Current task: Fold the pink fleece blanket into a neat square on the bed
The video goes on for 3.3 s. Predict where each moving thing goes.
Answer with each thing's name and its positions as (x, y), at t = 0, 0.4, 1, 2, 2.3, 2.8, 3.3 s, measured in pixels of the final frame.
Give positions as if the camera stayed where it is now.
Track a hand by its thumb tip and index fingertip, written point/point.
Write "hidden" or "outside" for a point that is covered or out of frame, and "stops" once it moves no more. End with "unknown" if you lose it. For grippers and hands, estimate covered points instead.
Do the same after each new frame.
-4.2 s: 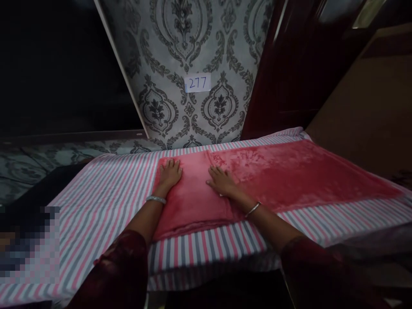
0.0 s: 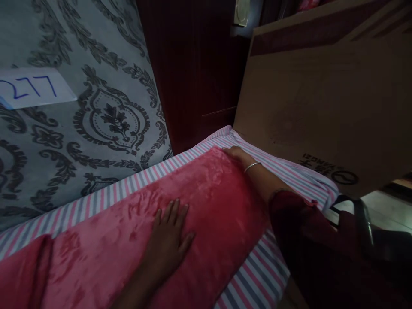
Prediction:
pink fleece blanket: (138, 245) (167, 245) (177, 240) (184, 235) (181, 230) (160, 238) (151, 233)
left hand: (190, 231)/(188, 207) (150, 211)/(144, 196) (150, 213)/(143, 198) (150, 213)/(144, 198) (151, 211)/(144, 196) (153, 205)/(147, 191) (156, 205)/(150, 190)

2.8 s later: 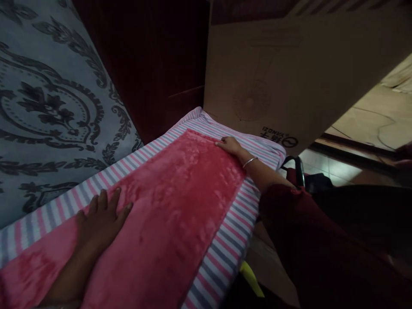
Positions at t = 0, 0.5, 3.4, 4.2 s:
pink fleece blanket: (145, 232) (143, 243) hidden outside
left hand: (127, 202)/(117, 189) (131, 201)/(120, 188) (132, 220)/(137, 206) (100, 208)/(90, 201)
right hand: (215, 144)/(220, 147) (232, 151)/(237, 155) (216, 155)/(219, 158) (172, 300)/outside

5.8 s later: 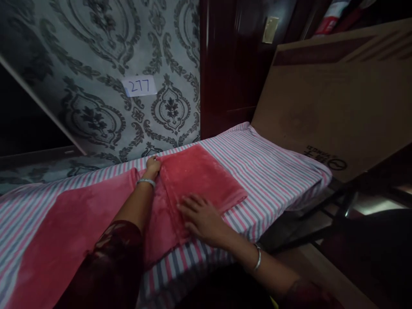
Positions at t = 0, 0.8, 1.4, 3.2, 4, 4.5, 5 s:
pink fleece blanket: (161, 210) (156, 190) (156, 190) (158, 209) (152, 213) (149, 205) (149, 205)
left hand: (161, 163)/(160, 157) (210, 159)/(208, 152) (210, 160)/(206, 153) (152, 177)/(153, 174) (159, 169)/(150, 157) (183, 172)/(180, 163) (200, 159)/(196, 150)
right hand: (184, 226)/(176, 211) (210, 200)/(208, 181) (212, 199)/(210, 183) (170, 246)/(171, 219) (176, 236)/(162, 227) (161, 248)/(156, 221) (184, 207)/(183, 190)

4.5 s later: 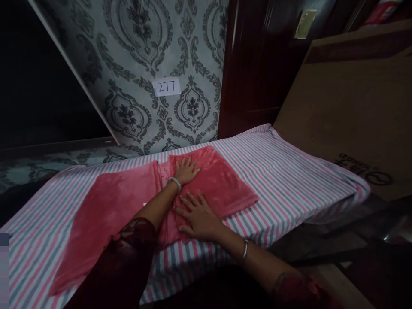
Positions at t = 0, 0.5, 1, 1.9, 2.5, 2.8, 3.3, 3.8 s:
pink fleece blanket: (164, 196) (164, 196) (164, 196) (164, 196) (170, 195) (169, 196) (169, 198) (133, 213)
left hand: (199, 167)/(196, 159) (216, 156)/(212, 147) (220, 162)/(214, 153) (198, 170)/(196, 162) (228, 214)/(219, 183) (222, 195)/(219, 177) (218, 200)/(216, 181) (90, 251)/(74, 243)
right hand: (175, 231)/(172, 208) (198, 199)/(198, 183) (201, 207)/(199, 189) (215, 193)/(210, 181) (236, 180)/(235, 170) (229, 169)/(226, 166) (209, 154)/(206, 154) (87, 152)/(93, 129)

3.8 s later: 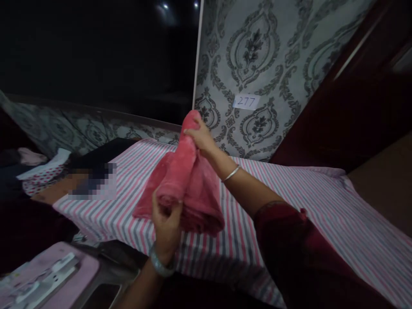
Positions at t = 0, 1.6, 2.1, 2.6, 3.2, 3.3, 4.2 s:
pink fleece blanket: (183, 187) (172, 185) (182, 175) (226, 198) (224, 196) (225, 197) (231, 183)
left hand: (179, 196)/(168, 186) (159, 162)/(162, 163) (168, 149)/(173, 149) (190, 213)/(190, 212) (211, 174)/(211, 176) (216, 180)/(212, 171) (196, 188)/(192, 193)
right hand: (183, 130)/(190, 115) (205, 205)/(204, 191) (235, 177)/(234, 173) (280, 183)/(277, 187) (270, 184)/(269, 180) (271, 185)/(272, 176) (288, 213)/(279, 208)

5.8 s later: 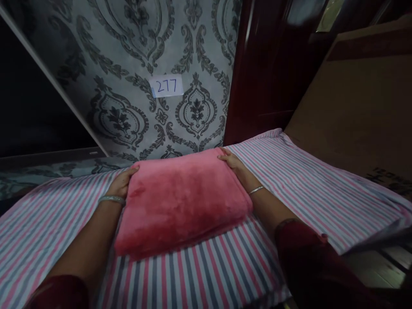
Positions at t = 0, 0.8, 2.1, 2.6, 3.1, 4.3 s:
pink fleece blanket: (183, 199) (187, 196) (185, 198) (183, 197) (185, 204) (190, 217)
left hand: (146, 172)/(147, 168) (137, 211)/(135, 200) (125, 228)/(125, 240) (131, 231)/(134, 228) unknown
right hand: (216, 159)/(216, 150) (235, 187)/(233, 174) (235, 200)/(237, 196) (235, 201)/(239, 196) (244, 218)/(244, 206) (191, 190)/(190, 174)

